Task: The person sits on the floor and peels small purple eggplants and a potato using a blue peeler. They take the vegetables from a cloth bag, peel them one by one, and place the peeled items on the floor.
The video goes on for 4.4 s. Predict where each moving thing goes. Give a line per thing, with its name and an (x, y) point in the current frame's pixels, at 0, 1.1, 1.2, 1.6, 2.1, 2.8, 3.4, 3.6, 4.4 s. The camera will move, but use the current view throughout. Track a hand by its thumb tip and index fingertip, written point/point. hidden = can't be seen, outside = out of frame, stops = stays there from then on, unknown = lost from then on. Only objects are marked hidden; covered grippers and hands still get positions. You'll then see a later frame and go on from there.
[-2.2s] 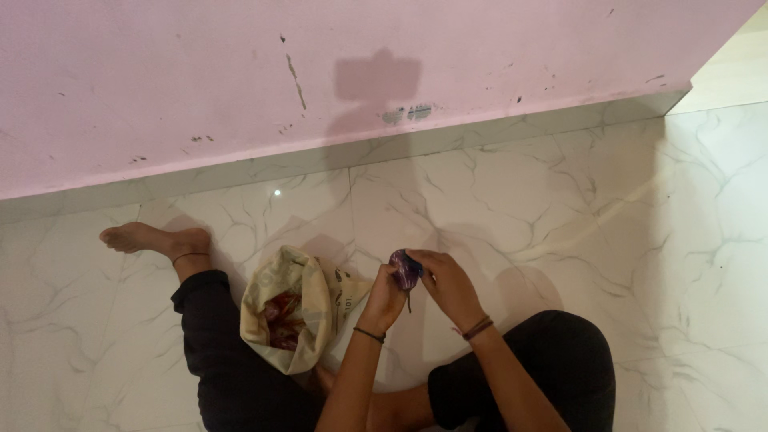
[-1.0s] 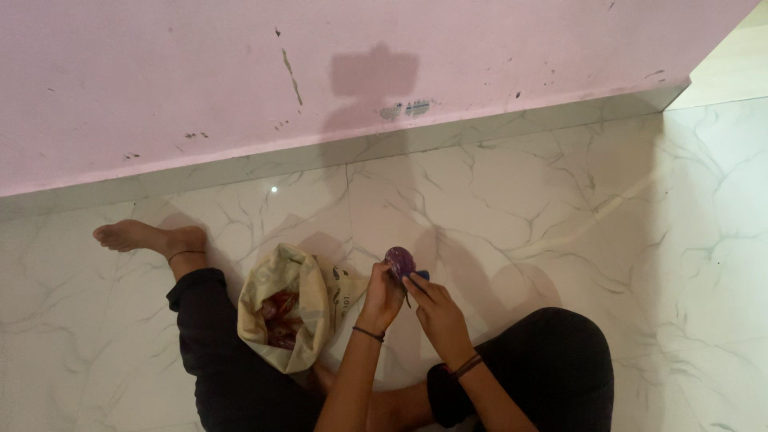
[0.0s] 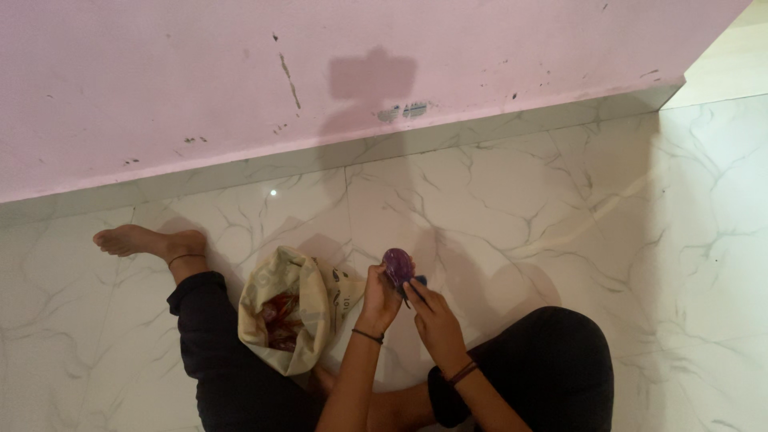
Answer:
small purple eggplant: (397, 265) (397, 267) (398, 269) (401, 272) (396, 267) (403, 280) (397, 271) (392, 268) (390, 265)
blue peeler: (416, 286) (411, 303) (415, 296) (410, 258) (412, 292) (404, 263) (420, 273) (413, 291) (407, 287)
left hand: (383, 263)/(404, 257) (383, 263)/(406, 257) (383, 264)/(405, 257) (391, 263)/(403, 258) (385, 262)/(399, 262) (396, 275)/(404, 264) (385, 265)/(399, 264) (379, 263)/(391, 266) (378, 264)/(394, 261)
right hand: (422, 313)/(406, 285) (423, 316)/(407, 293) (433, 306)/(416, 284) (422, 275)/(409, 250) (420, 315)/(406, 290) (420, 273)/(405, 253) (424, 281)/(419, 261) (420, 302)/(413, 278) (416, 302)/(401, 276)

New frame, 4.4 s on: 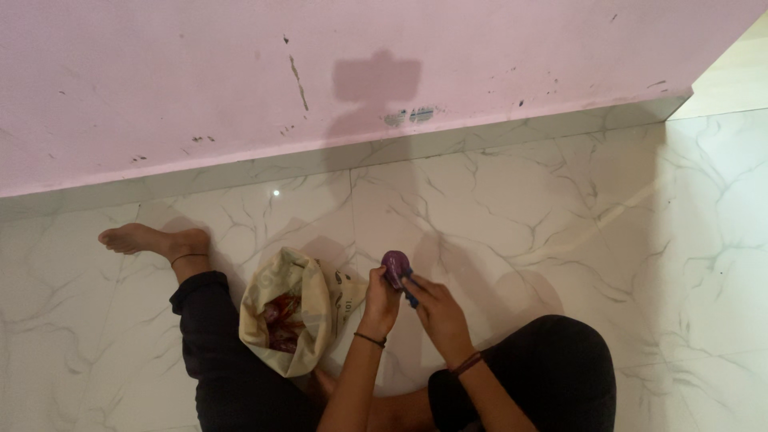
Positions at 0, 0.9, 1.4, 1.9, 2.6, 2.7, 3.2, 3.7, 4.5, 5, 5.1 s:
small purple eggplant: (395, 268) (393, 264) (400, 260) (446, 226) (451, 231) stops
larger striped purple eggplant: hidden hidden hidden hidden hidden hidden hidden (318, 294) (405, 282) stops
blue peeler: (410, 290) (405, 279) (421, 300) (460, 255) (487, 285) (485, 286) (479, 294) (458, 302) (413, 265) (421, 318) (435, 303)
left hand: (382, 266)/(397, 264) (381, 266)/(396, 264) (390, 263)/(399, 262) (314, 302)/(308, 296) (300, 339)/(298, 335) (296, 346)/(296, 344) (299, 346)/(279, 326) (299, 288)/(319, 280) (388, 263)/(406, 262) stops
right hand: (419, 306)/(405, 279) (411, 300)/(400, 282) (421, 288)/(421, 285) (456, 244)/(460, 243) (483, 281)/(488, 271) (481, 282)/(486, 274) (474, 286)/(479, 280) (461, 298)/(460, 283) (413, 268)/(408, 258) (422, 323)/(414, 305) (432, 302)/(428, 285)

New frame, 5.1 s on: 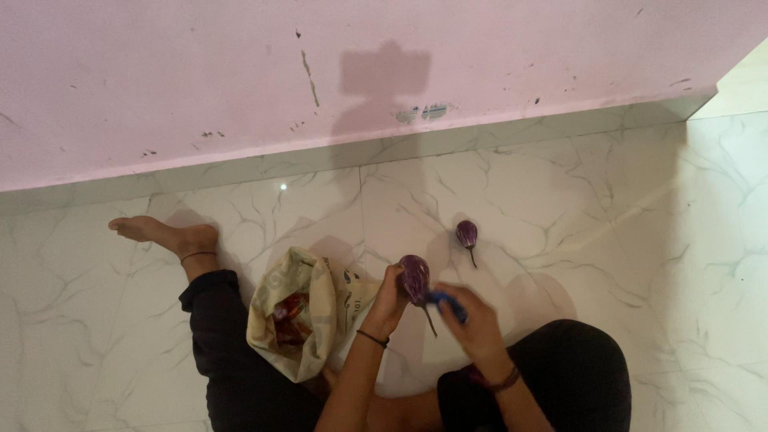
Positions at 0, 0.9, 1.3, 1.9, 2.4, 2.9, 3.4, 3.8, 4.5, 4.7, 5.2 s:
blue peeler: (445, 304) (431, 315) (424, 261) (441, 312) (433, 264) (411, 318) (418, 263) (414, 305) (423, 284) (420, 308) (422, 258)
right hand: (442, 303)/(439, 286) (432, 320)/(421, 302) (433, 264)/(421, 252) (453, 313)/(439, 301) (432, 271)/(427, 254) (421, 325)/(408, 308) (429, 288)/(416, 269) (424, 320)/(411, 302) (434, 308)/(421, 280) (432, 324)/(419, 300) (433, 272)/(419, 249)

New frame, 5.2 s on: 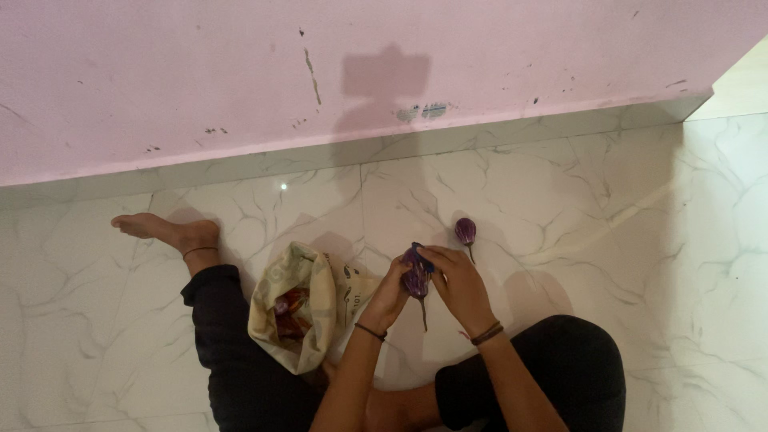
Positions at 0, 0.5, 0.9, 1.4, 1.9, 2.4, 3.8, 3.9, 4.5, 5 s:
blue peeler: (422, 257) (421, 304) (425, 256) (417, 293) (425, 257) (419, 300) (430, 257) (426, 255) (419, 302) (423, 285)
right hand: (433, 271)/(420, 248) (429, 317)/(417, 295) (433, 269)/(420, 245) (430, 315)/(415, 291) (436, 268)/(419, 246) (429, 316)/(415, 295) (439, 270)/(424, 243) (438, 273)/(418, 244) (431, 317)/(415, 294) (432, 303)/(423, 273)

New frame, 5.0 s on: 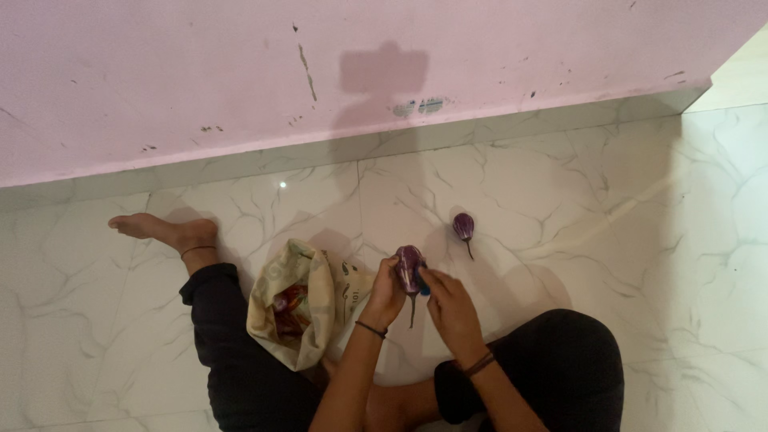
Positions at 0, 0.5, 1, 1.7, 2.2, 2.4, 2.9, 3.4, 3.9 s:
blue peeler: (422, 281) (427, 266) (419, 283) (427, 262) (420, 297) (430, 258) (415, 309) (421, 259) (429, 296)
right hand: (431, 298)/(422, 269) (438, 286)/(430, 259) (430, 305)/(422, 275) (435, 275)/(425, 252) (429, 307)/(418, 287) (438, 271)/(430, 245) (423, 326)/(409, 303) (431, 277)/(420, 251) (437, 308)/(424, 281)

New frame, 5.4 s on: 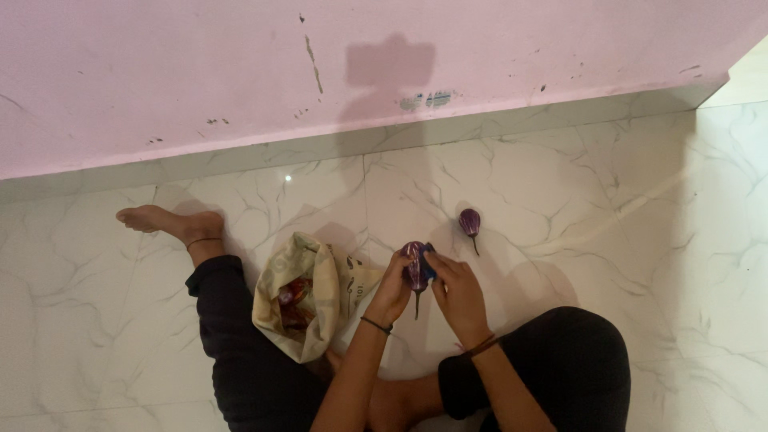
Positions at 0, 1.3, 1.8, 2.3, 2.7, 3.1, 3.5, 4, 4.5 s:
blue peeler: (428, 262) (427, 297) (423, 263) (421, 284) (426, 260) (426, 300) (421, 253) (432, 281) (428, 256)
right hand: (436, 279)/(427, 252) (437, 310)/(422, 288) (434, 282)/(421, 256) (432, 296)/(418, 276) (433, 282)/(422, 254) (432, 302)/(425, 293) (434, 270)/(420, 244) (442, 301)/(432, 273) (440, 274)/(428, 247)

